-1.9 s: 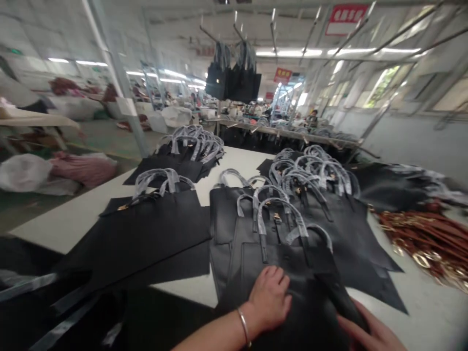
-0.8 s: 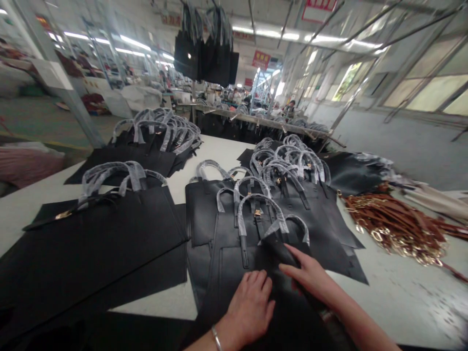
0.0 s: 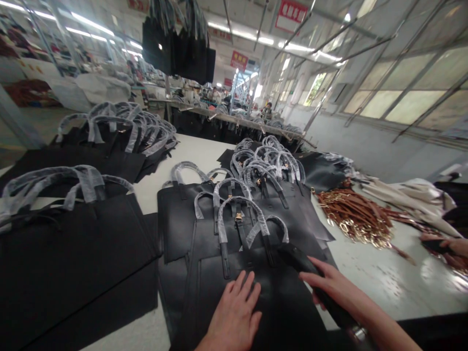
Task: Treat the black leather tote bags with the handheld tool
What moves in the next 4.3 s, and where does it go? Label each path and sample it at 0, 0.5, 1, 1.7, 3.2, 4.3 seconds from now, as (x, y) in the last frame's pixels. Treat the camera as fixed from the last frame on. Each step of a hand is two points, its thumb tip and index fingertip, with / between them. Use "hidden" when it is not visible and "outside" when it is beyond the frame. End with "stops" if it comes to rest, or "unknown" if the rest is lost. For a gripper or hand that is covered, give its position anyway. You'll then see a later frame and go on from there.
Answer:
black handheld nozzle tool with hose: (314, 278) (310, 273) (318, 261) (266, 281) (352, 346) outside
black leather tote bag: (252, 302) (252, 302) (252, 302) (252, 302) (259, 331) (238, 303)
right hand: (299, 266)/(296, 254) (295, 259)/(293, 257) (303, 249)/(303, 245) (265, 293)/(259, 269) outside/(338, 319) outside/(321, 326)

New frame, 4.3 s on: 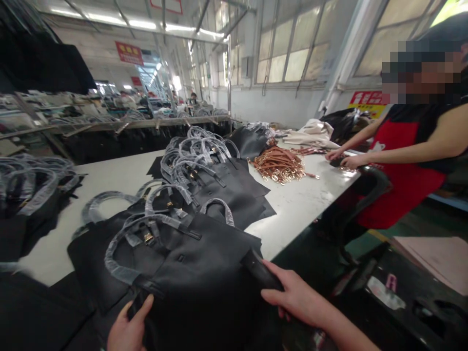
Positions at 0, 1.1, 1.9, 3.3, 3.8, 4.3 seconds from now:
black handheld nozzle tool with hose: (268, 279) (276, 259) (285, 248) hidden hidden hidden
black leather tote bag: (201, 292) (200, 282) (196, 277) (198, 246) (199, 271) (198, 317)
left hand: (152, 294)/(147, 291) (194, 255)/(199, 247) (247, 241)/(247, 245) (175, 221)/(169, 227) (123, 194)/(134, 221) (153, 268)/(139, 283)
right hand: (266, 293)/(258, 262) (261, 254)/(263, 257) (278, 248)/(279, 237) unknown

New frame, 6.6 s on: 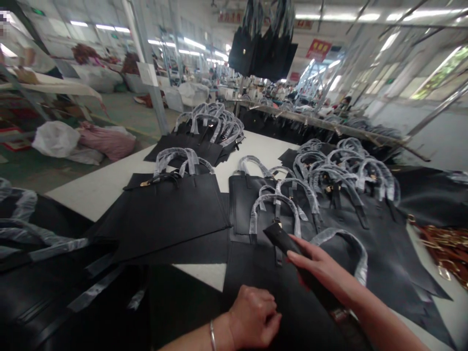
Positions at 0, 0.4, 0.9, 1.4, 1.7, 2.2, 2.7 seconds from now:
black handheld nozzle tool with hose: (296, 258) (321, 295) (316, 294) (332, 311) (322, 317) (336, 323) (335, 324)
black leather tote bag: (282, 302) (282, 302) (293, 287) (283, 319) (285, 330) (292, 339) (287, 326)
right hand: (287, 255)/(285, 238) (324, 315)/(316, 276) (324, 324)/(321, 282) (333, 338)/(325, 288) outside/(308, 293) outside/(315, 294) outside/(327, 306)

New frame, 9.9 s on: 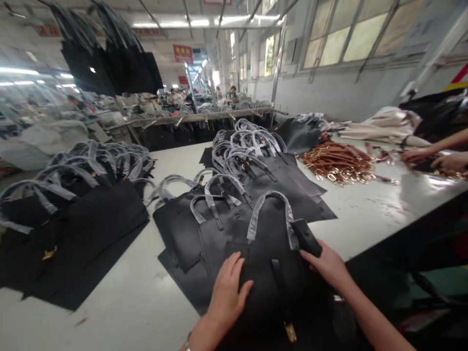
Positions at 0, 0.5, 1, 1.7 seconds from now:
black handheld nozzle tool with hose: (309, 244) (349, 277) (336, 288) (319, 273)
black leather tote bag: (274, 297) (282, 309) (282, 316) (278, 308)
left hand: (249, 280)/(247, 260) (287, 265)/(286, 255) (284, 261)/(281, 257) (274, 275)/(274, 259)
right hand: (301, 248)/(307, 240) (340, 277)/(330, 255) (329, 289)/(315, 269) (316, 279)/(304, 256)

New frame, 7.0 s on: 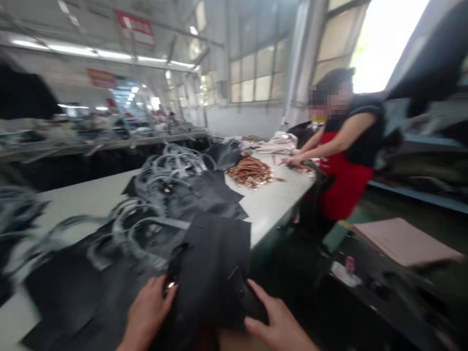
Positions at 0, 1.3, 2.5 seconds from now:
black handheld nozzle tool with hose: (249, 299) (188, 281) (190, 277)
right hand: (246, 321)/(245, 281) (183, 289)/(191, 270) (186, 286)/(194, 269)

